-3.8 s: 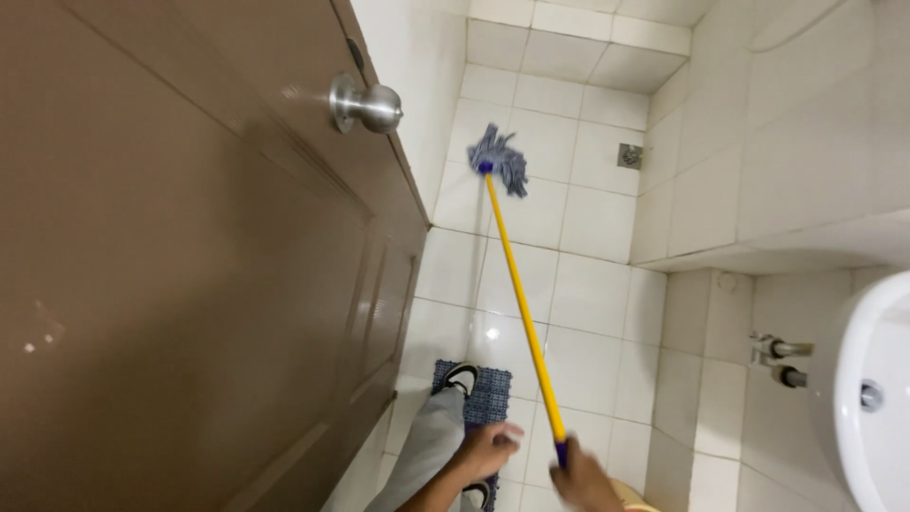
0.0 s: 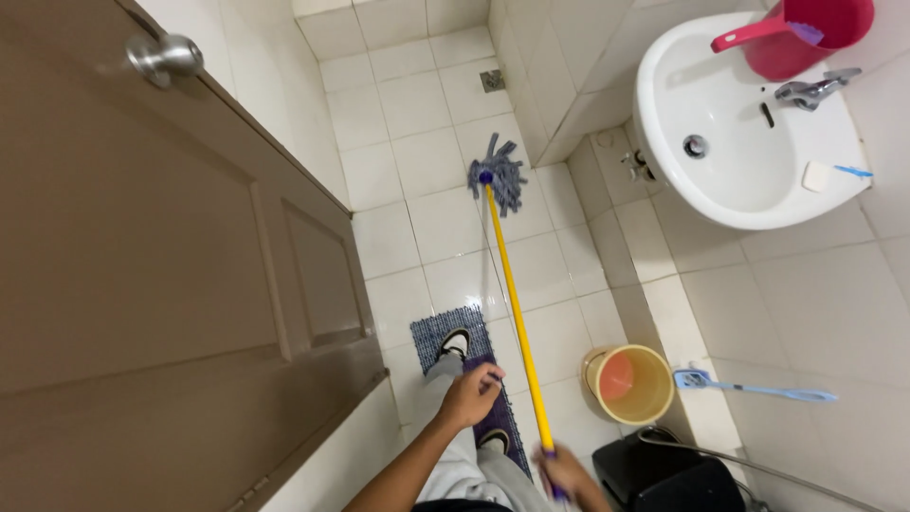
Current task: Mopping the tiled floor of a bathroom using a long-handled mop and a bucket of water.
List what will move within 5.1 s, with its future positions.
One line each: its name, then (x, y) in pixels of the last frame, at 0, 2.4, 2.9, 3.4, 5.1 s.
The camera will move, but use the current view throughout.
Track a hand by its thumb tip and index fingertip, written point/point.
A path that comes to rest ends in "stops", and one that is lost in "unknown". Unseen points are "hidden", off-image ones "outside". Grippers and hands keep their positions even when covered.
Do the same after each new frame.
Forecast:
yellow-handled string mop: (515, 306) (528, 371) (517, 357) (507, 344) (522, 357)
left hand: (498, 385)/(500, 379) (489, 448)/(494, 440) (511, 501)/(520, 492) (466, 415)/(471, 412) (469, 437)/(473, 433)
right hand: (535, 454)/(535, 458) outside unknown

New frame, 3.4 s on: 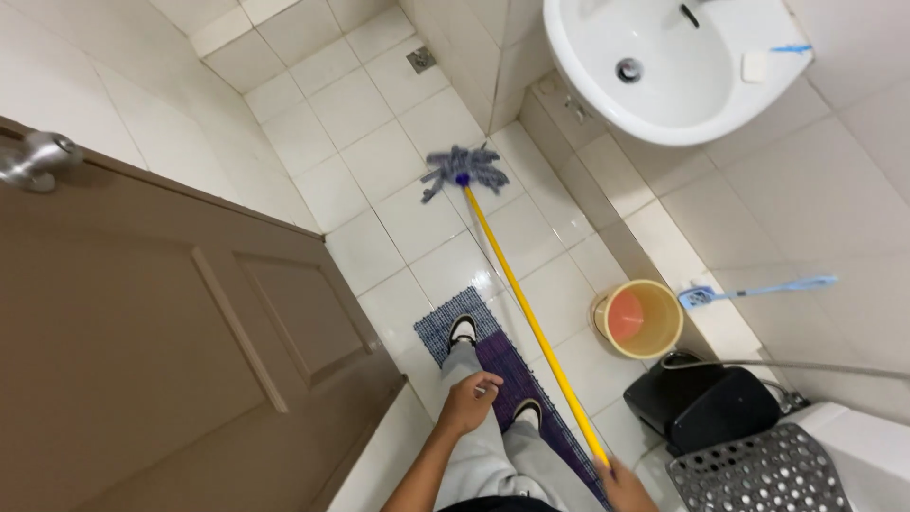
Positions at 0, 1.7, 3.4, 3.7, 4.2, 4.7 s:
yellow-handled string mop: (529, 313) (547, 321) hidden (509, 238) (563, 343) (605, 417)
left hand: (495, 389)/(500, 385) (504, 411)/(508, 407) (506, 430)/(509, 425) (472, 390)/(476, 387) (515, 432)/(518, 424) (616, 481)/(615, 476)

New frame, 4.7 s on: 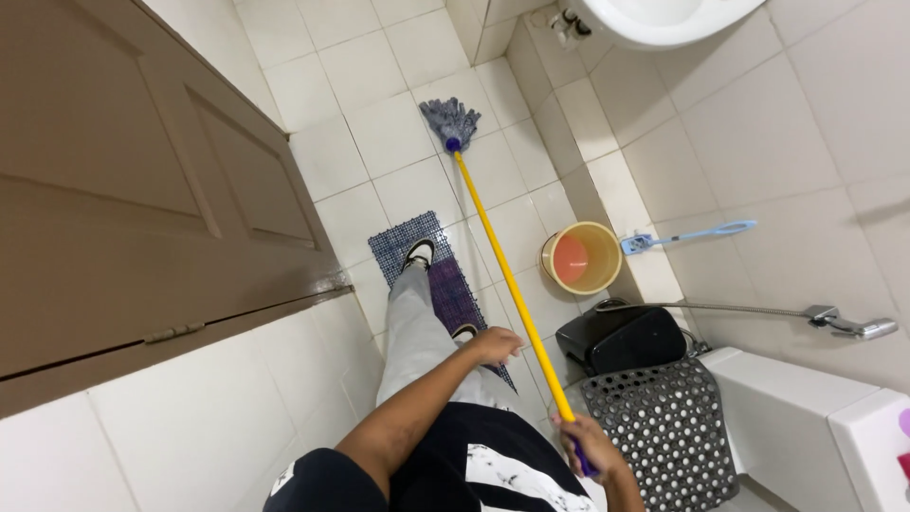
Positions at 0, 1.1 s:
yellow-handled string mop: (513, 289) (505, 240)
left hand: (520, 345)/(521, 345) (530, 315)/(530, 319)
right hand: (557, 420)/(555, 424) (528, 365)/(518, 367)

